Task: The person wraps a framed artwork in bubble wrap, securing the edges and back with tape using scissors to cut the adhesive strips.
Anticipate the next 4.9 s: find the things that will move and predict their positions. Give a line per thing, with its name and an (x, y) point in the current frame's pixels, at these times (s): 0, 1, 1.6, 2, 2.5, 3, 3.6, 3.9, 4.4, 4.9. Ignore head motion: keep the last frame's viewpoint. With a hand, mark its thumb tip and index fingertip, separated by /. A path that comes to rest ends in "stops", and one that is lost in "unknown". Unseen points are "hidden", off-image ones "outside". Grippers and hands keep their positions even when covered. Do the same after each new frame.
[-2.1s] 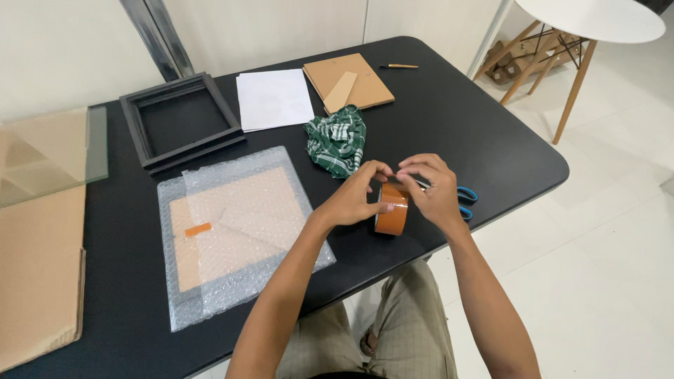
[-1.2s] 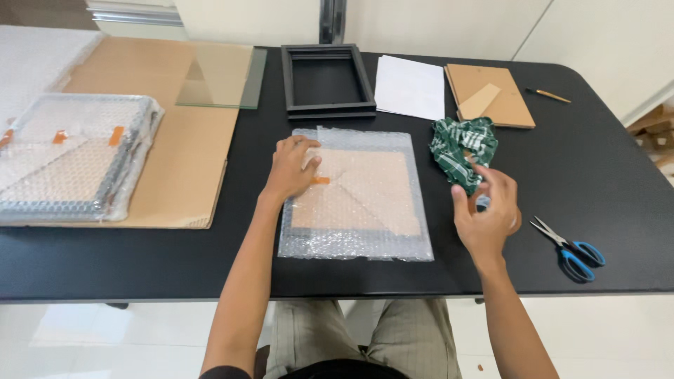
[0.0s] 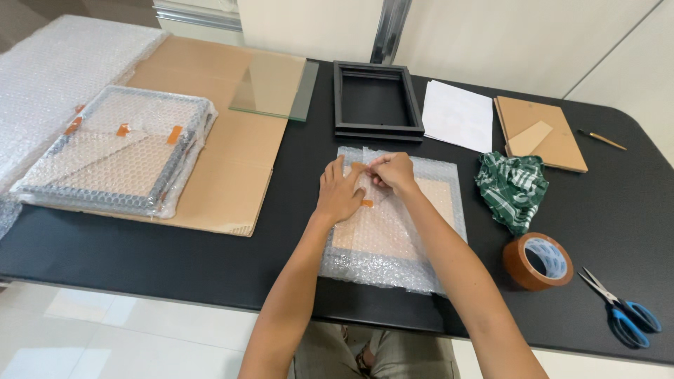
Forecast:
roll of brown packing tape: (537, 261) (537, 261) (538, 259) (562, 274) (577, 288) (578, 283) (576, 279) (580, 282) (584, 285) (594, 290)
blue-handled scissors: (618, 306) (618, 306) (618, 306) (618, 306) (618, 306) (618, 306) (618, 306) (618, 306) (612, 307) (658, 319)
left hand: (363, 189)/(364, 168) (366, 193)/(358, 167) (490, 249)/(494, 212) (572, 290)/(574, 242) (581, 287)/(591, 275) (596, 271)/(588, 271) (601, 259)/(588, 264) (620, 263)/(618, 237) (615, 267)/(616, 270) (614, 300)/(622, 272)
right hand: (371, 170)/(368, 167) (387, 181)/(366, 175) (516, 276)/(532, 259) (554, 293)/(567, 282) (602, 304)/(634, 292) (614, 280)/(613, 285) (622, 272)/(615, 277) (617, 271)/(612, 274) (641, 326)/(647, 311) outside

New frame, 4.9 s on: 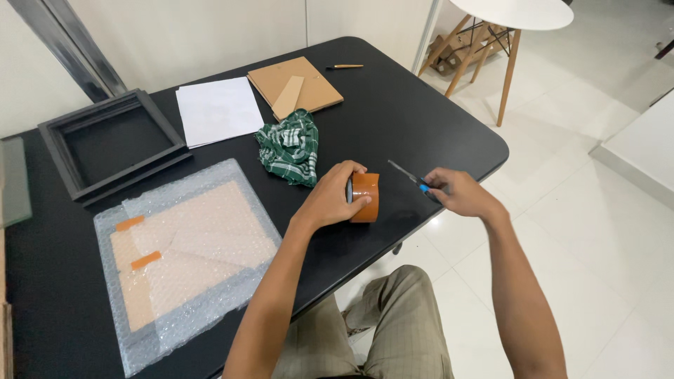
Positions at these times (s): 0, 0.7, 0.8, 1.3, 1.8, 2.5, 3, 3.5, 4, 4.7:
blue-handled scissors: (420, 183) (406, 187) (405, 187) (405, 189) (406, 190) (396, 188) (394, 189) (396, 188) (420, 183) (399, 182)
short strip of brown tape: hidden hidden hidden hidden hidden hidden hidden (371, 180) (368, 170) (383, 161)
left hand: (367, 201)/(361, 176) (372, 208)/(367, 184) (372, 208)/(367, 183) (373, 208)/(367, 184) (374, 209)/(369, 183) (373, 210)/(367, 185) (375, 211)/(369, 183) (375, 209)/(368, 178) (373, 210)/(364, 172) (374, 214)/(352, 151)
right hand: (431, 194)/(424, 186) (416, 196)/(407, 189) (415, 194)/(406, 190) (415, 195)/(406, 194) (418, 196)/(411, 194) (405, 197)/(397, 189) (403, 194)/(394, 192) (406, 195)/(398, 189) (427, 192)/(426, 181) (393, 163)/(393, 160)

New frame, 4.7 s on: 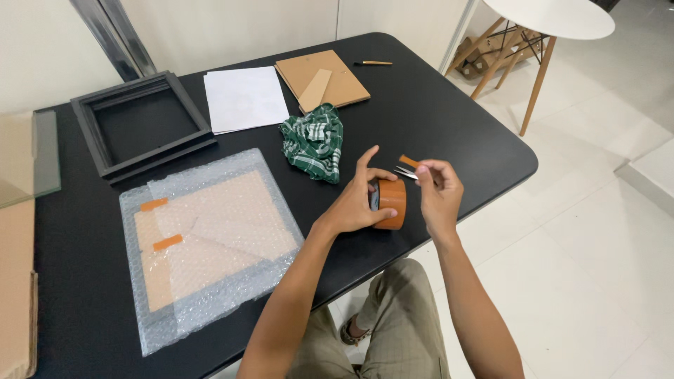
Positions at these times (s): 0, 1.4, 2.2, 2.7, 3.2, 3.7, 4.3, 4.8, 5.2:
bubble-wrapped picture frame: (211, 243) (211, 243) (211, 243) (211, 243) (211, 243) (211, 243) (215, 236) (211, 220) (182, 172)
roll of brown packing tape: (389, 204) (362, 195) stops
short strip of brown tape: (154, 204) (154, 204) (154, 204) (154, 204) (154, 204) (154, 204) (152, 202) (148, 184) (106, 150)
short strip of brown tape: (410, 162) (174, 269) (171, 288) (176, 287) (170, 288) (170, 287) (181, 284) (182, 277) (151, 247)
left hand: (396, 215)/(379, 149) (158, 276)/(154, 266) (157, 295)/(158, 278) (157, 296)/(158, 281) (158, 296)/(154, 287) (161, 286)/(123, 276) (131, 261)/(126, 265) (131, 272)/(123, 248) (95, 243)/(62, 208)
right hand: (420, 165)/(419, 162) (193, 265)/(190, 260) (195, 299)/(179, 270) (196, 303)/(189, 292) (198, 308)/(185, 290) (194, 306)/(184, 291) (269, 203)/(281, 195) (273, 200)/(282, 185) (256, 165)/(260, 145)

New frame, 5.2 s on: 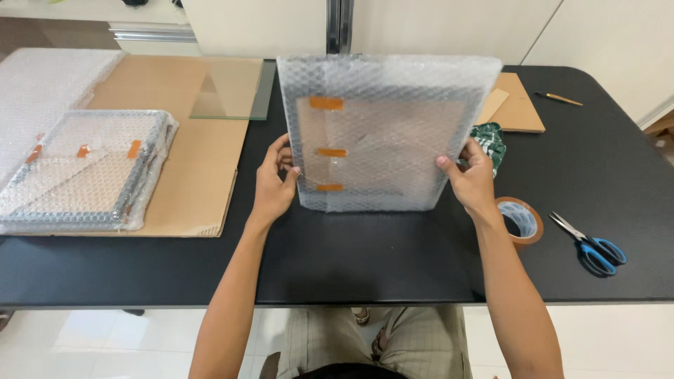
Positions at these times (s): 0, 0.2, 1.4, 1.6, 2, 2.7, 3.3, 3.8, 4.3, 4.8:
bubble-wrapped picture frame: (379, 139) (385, 166) (370, 209) (370, 210) (368, 210) (370, 208) (370, 210) (370, 206) (371, 192) (371, 192)
left hand: (296, 168)/(290, 135) (287, 162)/(301, 157) (307, 158)/(308, 158) (308, 157)/(308, 159) (303, 158)/(294, 156) (311, 151)/(300, 144) (382, 249)/(386, 211) (380, 271)/(389, 219) (383, 255)/(391, 212) (393, 249)/(383, 248)
right hand: (435, 156)/(446, 139) (444, 164)/(441, 164) (406, 159)/(405, 152) (402, 160)/(405, 154) (413, 153)/(421, 151) (412, 148)/(419, 150) (387, 192)/(397, 172) (389, 200)/(403, 172) (400, 187)/(406, 177) (408, 265)/(416, 238)

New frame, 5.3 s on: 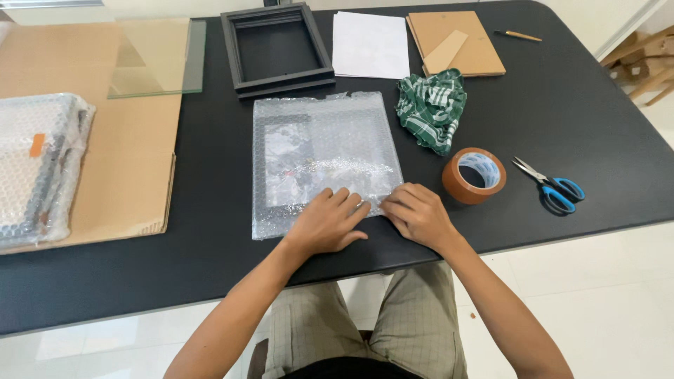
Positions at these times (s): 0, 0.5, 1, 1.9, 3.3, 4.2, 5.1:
roll of brown packing tape: (473, 175) (473, 175) (473, 175) (473, 175) (425, 148) (323, 132) (327, 137)
left hand: (371, 234)/(366, 206) (362, 210)/(359, 206) (345, 223)/(344, 205) (259, 211)/(264, 218) (435, 186)/(417, 107) (336, 166)/(309, 101) (338, 169)/(319, 106)
right hand: (382, 210)/(384, 209) (394, 211)/(387, 204) (398, 206)/(395, 204) (322, 211)/(323, 212) (450, 164)/(463, 127) (342, 131)/(340, 130) (341, 134)/(345, 137)

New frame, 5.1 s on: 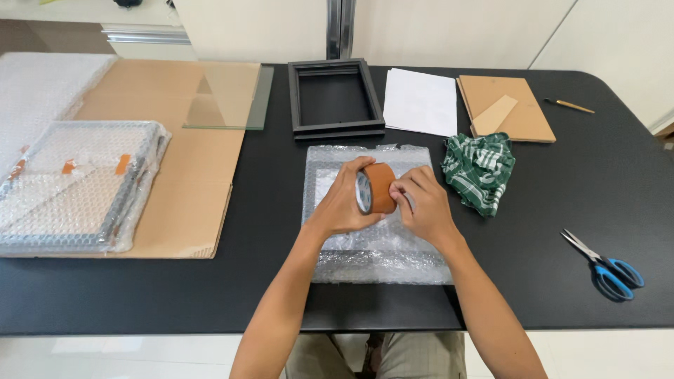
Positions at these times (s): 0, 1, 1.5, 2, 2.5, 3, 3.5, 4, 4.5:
roll of brown packing tape: (375, 188) (375, 192) (376, 202) (374, 204) (378, 204) (398, 221) (424, 243) (469, 260) (424, 234)
left hand: (383, 222)/(372, 161) (385, 224)/(376, 167) (381, 218)/(382, 175) (377, 184)/(374, 185) (377, 180)/(380, 181) (398, 194)/(400, 193) (423, 212)/(425, 210) (470, 228)/(472, 228) (425, 198)/(425, 202)
right hand: (391, 189)/(394, 192) (380, 192)/(384, 194) (379, 187)/(380, 191) (380, 182)/(375, 167) (386, 177)/(384, 180) (429, 193)/(432, 191) (488, 219)/(509, 208) (577, 260)/(589, 259) (607, 277)/(607, 277)

